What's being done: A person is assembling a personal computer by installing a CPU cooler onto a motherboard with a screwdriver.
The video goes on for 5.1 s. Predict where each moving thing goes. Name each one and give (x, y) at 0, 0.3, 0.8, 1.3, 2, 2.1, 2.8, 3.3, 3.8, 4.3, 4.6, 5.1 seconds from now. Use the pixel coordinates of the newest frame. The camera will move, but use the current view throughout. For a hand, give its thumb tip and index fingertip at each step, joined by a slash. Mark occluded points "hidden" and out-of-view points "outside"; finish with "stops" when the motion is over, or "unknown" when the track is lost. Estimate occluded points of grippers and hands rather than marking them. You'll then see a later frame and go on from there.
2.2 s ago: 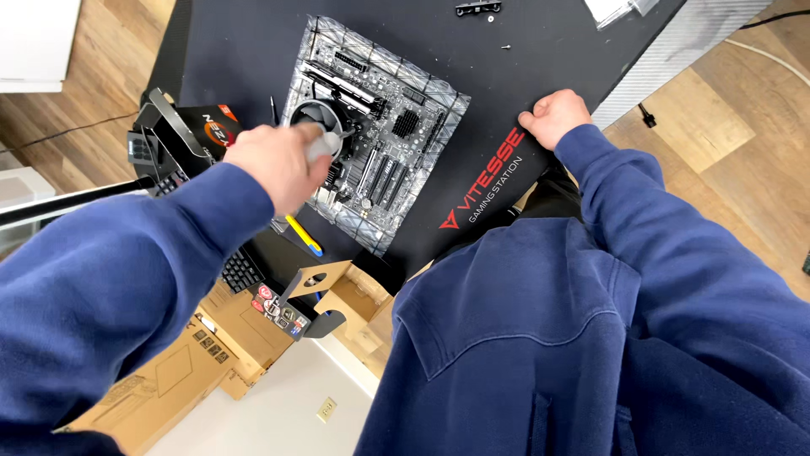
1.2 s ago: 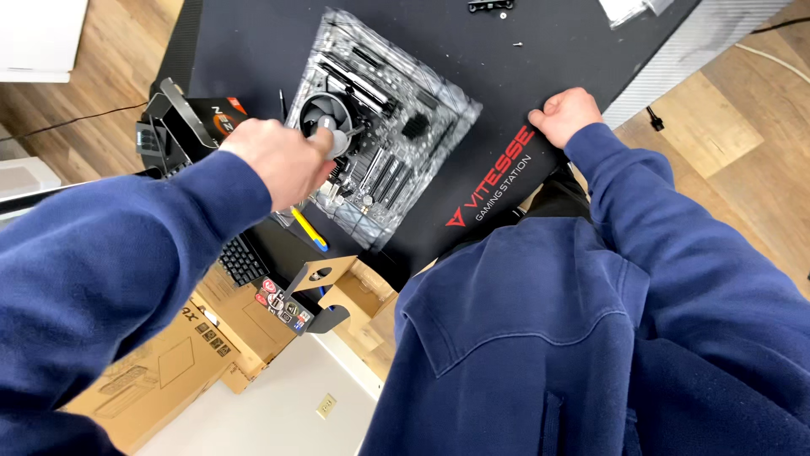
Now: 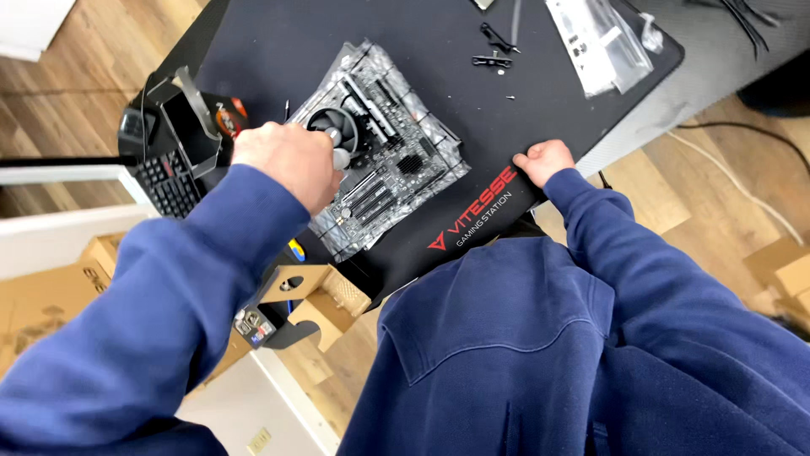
white-handled screwdriver: (339, 158) (311, 207) (338, 96) (246, 45) (250, 106) (254, 111) (258, 115) (258, 132) (258, 138) (260, 136) (257, 141) (263, 135)
motherboard with CPU cooler fan: (377, 152) (361, 154) (361, 154) (347, 161) (338, 160) stops
silver grid-patterned anti-static bag: (373, 152) (356, 157) (356, 157) (349, 168) (343, 163) stops
left hand: (332, 174)/(314, 161) (292, 243)/(292, 213) (355, 214)/(313, 174) (341, 163)/(283, 158) (354, 159)/(313, 161) (356, 158)/(314, 160) (354, 158)/(312, 159) (355, 164)/(304, 163) (354, 164)/(299, 166) (354, 158)/(309, 161) (352, 158)/(307, 161) (352, 163)/(296, 166)
right hand: (518, 157)/(528, 165) (517, 144)/(534, 161) (326, 169)/(342, 139) (250, 25)/(276, 37) (245, 94)/(244, 87) (247, 99)/(247, 93) (253, 104)/(252, 98) (255, 132)/(259, 113) (248, 133)/(260, 121) (254, 135)/(254, 118) (252, 138)/(252, 126) (253, 131)/(258, 119)

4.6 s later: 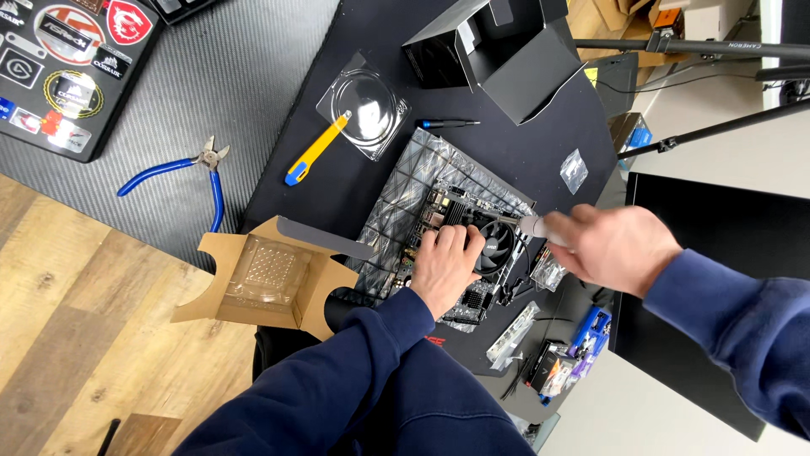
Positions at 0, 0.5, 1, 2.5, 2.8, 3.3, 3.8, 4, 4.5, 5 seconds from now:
white-handled screwdriver: (532, 227) (532, 227) (534, 224) (538, 224) (534, 222) (532, 226) (606, 236) (663, 302) (558, 374) (512, 385)
motherboard with CPU cooler fan: (468, 253) (468, 253) (468, 253) (468, 253) (468, 253) (468, 253) (468, 253) (468, 253) (472, 275) (455, 255)
silver grid-patterned anti-static bag: (440, 228) (440, 228) (440, 228) (440, 228) (440, 228) (440, 228) (440, 228) (440, 228) (455, 252) (439, 241)
left hand: (478, 276)/(471, 230) (472, 274)/(472, 228) (473, 274)/(474, 228) (477, 273)/(473, 229) (476, 272)/(472, 228) (474, 274)/(471, 231) (477, 273)/(470, 232) (497, 300)/(487, 247) (483, 216)/(494, 207) (470, 206)/(472, 205)
right hand: (549, 243)/(550, 227) (554, 240)/(549, 226) (553, 236)/(554, 224) (553, 227)/(558, 223) (553, 232)/(556, 219) (547, 239)/(547, 217) (620, 264)/(625, 232) (683, 349)/(682, 300) (568, 405)/(556, 373) (520, 419)/(511, 394)

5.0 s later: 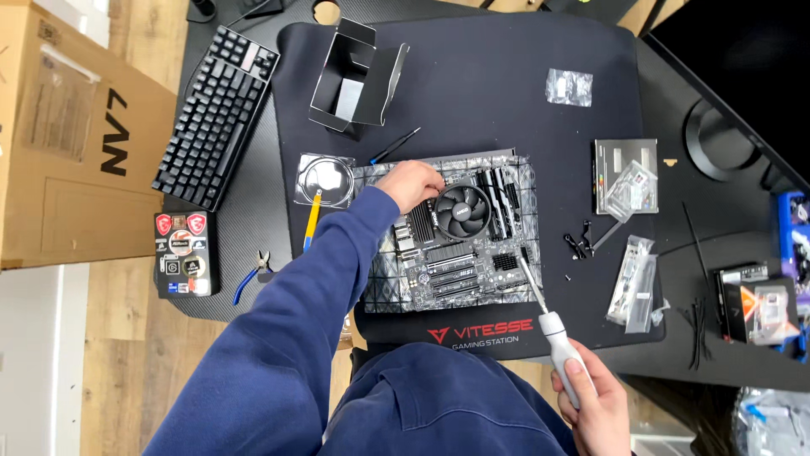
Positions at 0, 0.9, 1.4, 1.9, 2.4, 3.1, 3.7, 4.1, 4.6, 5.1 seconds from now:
white-handled screwdriver: (553, 329) (529, 348) (529, 351) (531, 353) (549, 359) (558, 408) (555, 403) (498, 359) (398, 295) (379, 278)
left hand: (438, 192)/(441, 190) (442, 186)/(443, 188) (441, 189)/(438, 192) (440, 190)/(438, 190) (458, 262)/(469, 263) (484, 383)/(498, 380) (483, 374)/(493, 344) (531, 414)/(544, 370) (392, 323)/(387, 305) (371, 304)/(365, 268)
right hand: (571, 361)/(563, 340) (542, 378)/(536, 361) (543, 379)/(535, 363) (544, 381)/(536, 364) (564, 403)/(560, 370) (577, 451)/(580, 407) (581, 446)/(577, 404) (549, 377)/(521, 419) (523, 304)/(524, 274) (478, 245)/(445, 194)

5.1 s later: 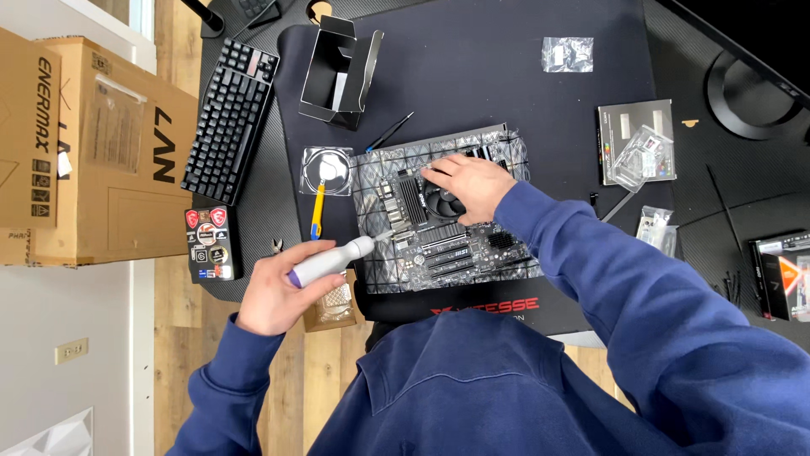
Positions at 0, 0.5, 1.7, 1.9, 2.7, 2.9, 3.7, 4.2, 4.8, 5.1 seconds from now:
white-handled screwdriver: (348, 253) (407, 230) (409, 221) (413, 225) (419, 225) (407, 224) (395, 227) (450, 76) (475, 60) (463, 66)
left hand: (340, 277)/(335, 244) (399, 246)/(404, 222) (417, 237)/(391, 225) (395, 239)/(413, 224) (415, 240)/(400, 229) (417, 235)/(389, 220) (396, 245)/(363, 233) (438, 101)/(425, 103) (465, 87)/(458, 61) (467, 221)/(476, 150)
right hand: (465, 223)/(428, 174) (449, 228)/(442, 167) (451, 230)/(445, 167) (450, 231)/(444, 167) (451, 229)/(445, 165) (450, 228)/(445, 164) (459, 235)/(461, 160) (589, 339)/(574, 343) (571, 411)/(558, 409) (548, 287)/(552, 274)

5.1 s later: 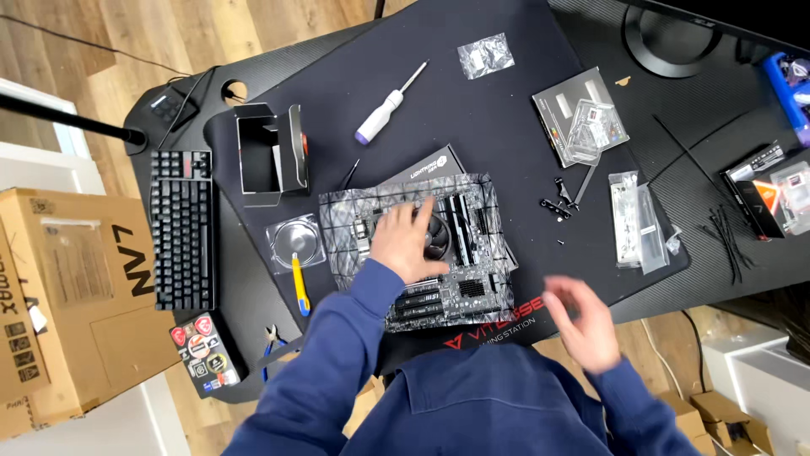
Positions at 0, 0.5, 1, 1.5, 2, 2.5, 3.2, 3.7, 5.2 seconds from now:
left hand: (446, 261)/(430, 191) (429, 274)/(423, 213) (427, 220)/(413, 189) (428, 194)/(425, 180) (419, 201)/(428, 191) (425, 204)/(429, 201) (425, 207)/(430, 203) (426, 211)/(425, 210) (370, 371)/(364, 348)
right hand: (546, 301)/(545, 285) (480, 246)/(473, 236) (447, 206)/(445, 199) (428, 183)/(438, 184) (433, 211)/(433, 214) (472, 211)/(468, 213) (440, 217)/(434, 211) (437, 218)/(433, 215) (398, 123)/(406, 104)

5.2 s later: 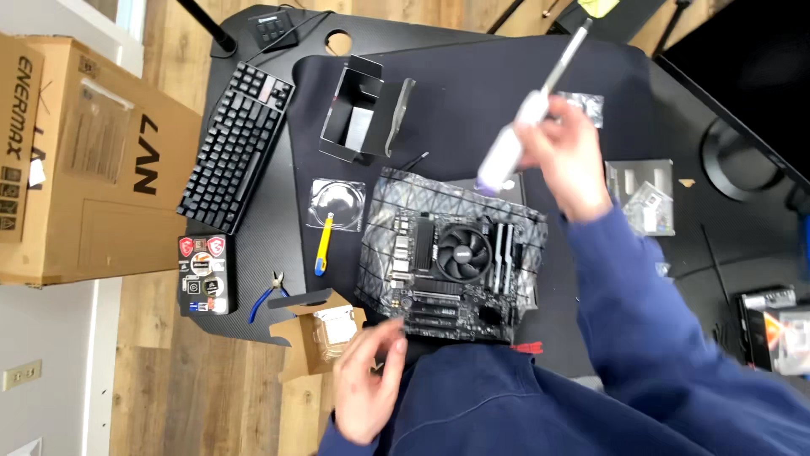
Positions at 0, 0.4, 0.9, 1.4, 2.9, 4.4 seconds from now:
white-handled screwdriver: (530, 111) (588, 410) (514, 420) (395, 314) (443, 287) (443, 294)
left hand: (406, 346)/(404, 323) (550, 447)/(532, 405) outside/(498, 438) (382, 326)/(375, 303) (438, 286)/(414, 286) (449, 295)/(402, 290)
right hand: (515, 130)/(526, 115) (622, 386)/(590, 379) (573, 341)/(550, 327) (468, 294)/(461, 241) (458, 284)/(447, 225) (459, 285)/(449, 224)

